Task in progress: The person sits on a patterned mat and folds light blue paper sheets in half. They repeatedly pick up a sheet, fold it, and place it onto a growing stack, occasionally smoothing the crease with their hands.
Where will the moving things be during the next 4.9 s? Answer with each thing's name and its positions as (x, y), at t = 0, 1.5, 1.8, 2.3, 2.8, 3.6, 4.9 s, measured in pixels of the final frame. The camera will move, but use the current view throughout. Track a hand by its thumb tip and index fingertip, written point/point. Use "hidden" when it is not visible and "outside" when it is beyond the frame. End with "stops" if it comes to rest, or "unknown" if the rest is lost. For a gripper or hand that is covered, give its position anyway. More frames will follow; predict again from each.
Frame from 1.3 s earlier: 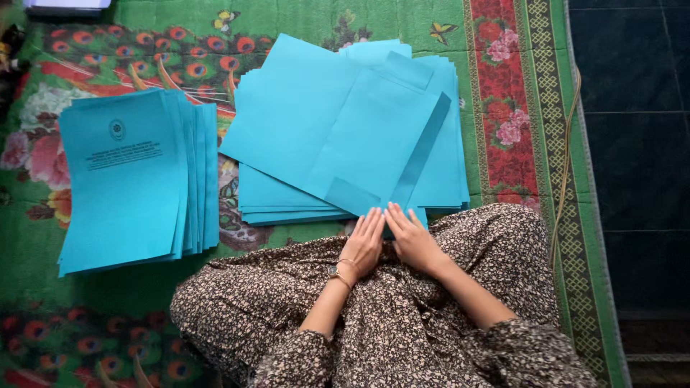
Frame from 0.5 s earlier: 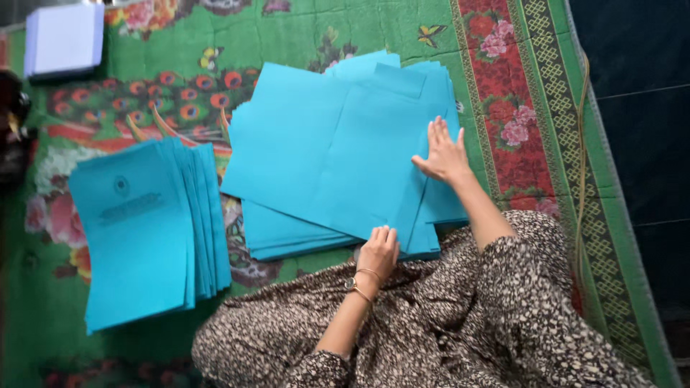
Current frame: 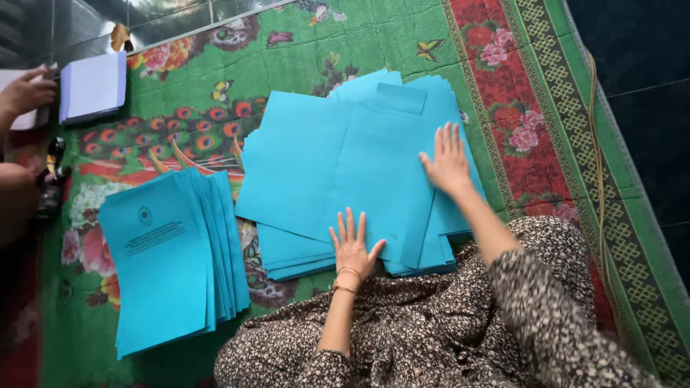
light blue paper folder: (347, 172) (347, 204) (351, 209) (350, 209) (350, 204) (360, 212) (393, 200)
left hand: (386, 242)/(364, 215) (401, 192)/(387, 170) (393, 174)/(387, 147) (382, 152)/(369, 132) (297, 238)/(266, 239) (326, 274)/(315, 267) (377, 172)/(355, 153)
right hand: (420, 158)/(439, 131) (386, 163)/(388, 135) (395, 157)/(388, 135) (396, 157)/(391, 134) (431, 184)/(447, 156) (407, 216)/(430, 189) (390, 180)/(397, 153)

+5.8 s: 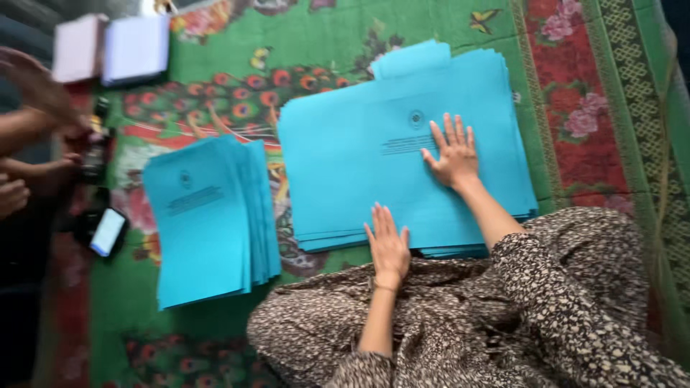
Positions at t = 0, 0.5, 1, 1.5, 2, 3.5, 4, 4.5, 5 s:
light blue paper folder: (423, 172) (423, 175) (422, 180) (405, 180) (324, 176) (194, 225) stops
left hand: (409, 230)/(387, 209) (407, 238)/(385, 218) (400, 240)/(378, 220) (410, 246)/(379, 248) (326, 242)/(302, 248) (358, 221)/(316, 221) stops
right hand: (422, 152)/(431, 123) (408, 230)/(400, 205) (458, 197)/(477, 182) (449, 204)/(459, 189) (453, 204)/(449, 196) (415, 255)/(423, 208) (427, 260)/(423, 221) (416, 255)/(420, 218) (428, 255)/(425, 220)

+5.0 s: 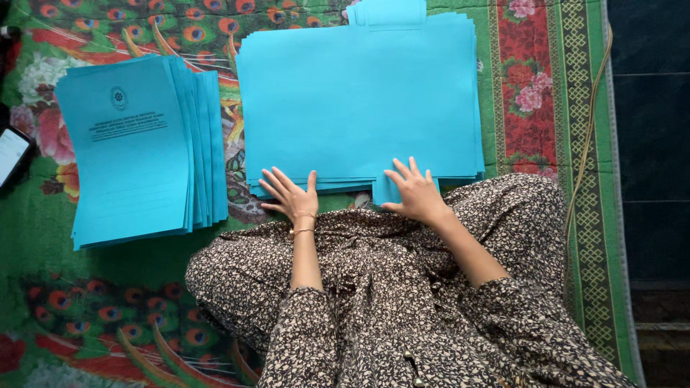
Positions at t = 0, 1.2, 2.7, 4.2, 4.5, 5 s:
light blue paper folder: (359, 101) (360, 98) (344, 127) (325, 119) stops
left hand: (315, 173)/(273, 169) (352, 167)/(350, 165) (368, 192)/(337, 195) (415, 221)/(412, 188) (416, 222)/(416, 185) (417, 222)/(417, 183)
right hand: (385, 208)/(386, 174) (380, 202)/(388, 165) (410, 183)/(421, 168) (394, 167)/(415, 145) (388, 125)/(413, 103) (389, 64)/(412, 48)

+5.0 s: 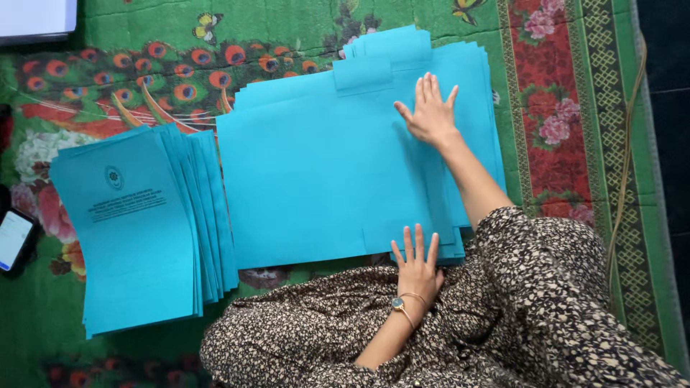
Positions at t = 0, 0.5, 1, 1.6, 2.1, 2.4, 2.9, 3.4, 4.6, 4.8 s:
light blue paper folder: (332, 178) (329, 180) (328, 181) (330, 187) (330, 187) (331, 186) (329, 179) (376, 170) (384, 169) (385, 167)
left hand: (440, 272)/(437, 234) (442, 271)/(438, 233) (441, 271)/(436, 233) (442, 272)/(439, 236) (423, 253)/(375, 237) (303, 249)/(276, 274) (312, 254)/(292, 257) (355, 265)/(349, 248) (365, 123)/(341, 104) (354, 107)/(328, 93)
right hand: (396, 104)/(420, 81) (403, 94)/(390, 80) (403, 103)/(381, 91) (356, 112)/(343, 98) (377, 139)/(369, 116) (402, 221)/(431, 182) (390, 237)/(426, 190) (391, 235)/(422, 190) (389, 173)/(391, 144) (389, 172)/(392, 143)

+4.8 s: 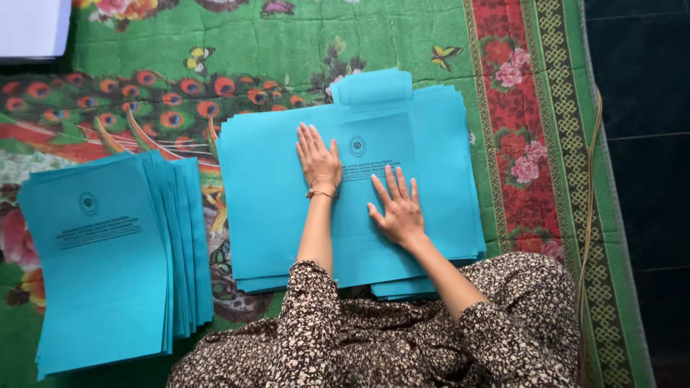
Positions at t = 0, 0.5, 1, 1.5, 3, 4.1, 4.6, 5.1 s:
light blue paper folder: (364, 199) (363, 201) (365, 205) (363, 208) (115, 260) (104, 271) stops
left hand: (336, 140)/(311, 126) (347, 221)/(320, 203) (355, 269)/(327, 252) (355, 271)/(327, 253) (165, 359)/(122, 380) (384, 290)/(354, 265) (378, 284)/(334, 273) (330, 271)/(336, 269)
right hand: (368, 205)/(371, 177) (368, 208)/(371, 180) (339, 255)/(342, 224) (390, 253)/(410, 229) (387, 266)/(381, 258) (424, 266)/(431, 248) (419, 268)/(422, 252) (420, 268)/(423, 252)

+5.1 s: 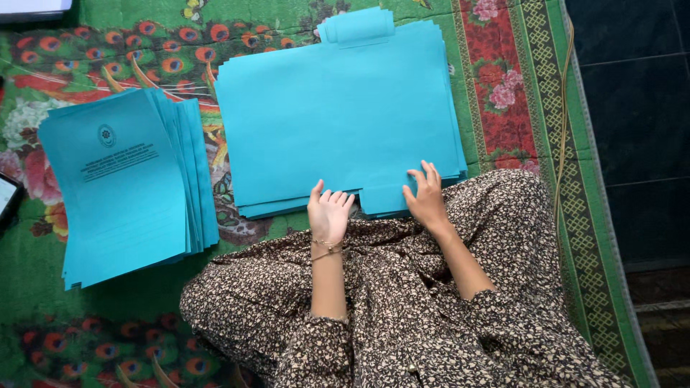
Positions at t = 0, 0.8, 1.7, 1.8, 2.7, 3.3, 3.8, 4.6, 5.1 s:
left hand: (321, 179)/(328, 192) (316, 179)/(329, 190) (300, 201)/(308, 195) (298, 201)/(307, 195) (316, 190)/(311, 193) (364, 221)/(357, 195) (374, 228)/(368, 198) (383, 208)/(366, 180) (410, 192)/(412, 169)
right hand: (405, 188)/(408, 173) (372, 220)/(375, 178) (337, 191)/(332, 169) (337, 192)/(329, 168) (362, 224)/(345, 194) (373, 204)/(360, 190) (411, 219)/(398, 183) (380, 205)/(389, 172) (422, 173)/(425, 158)

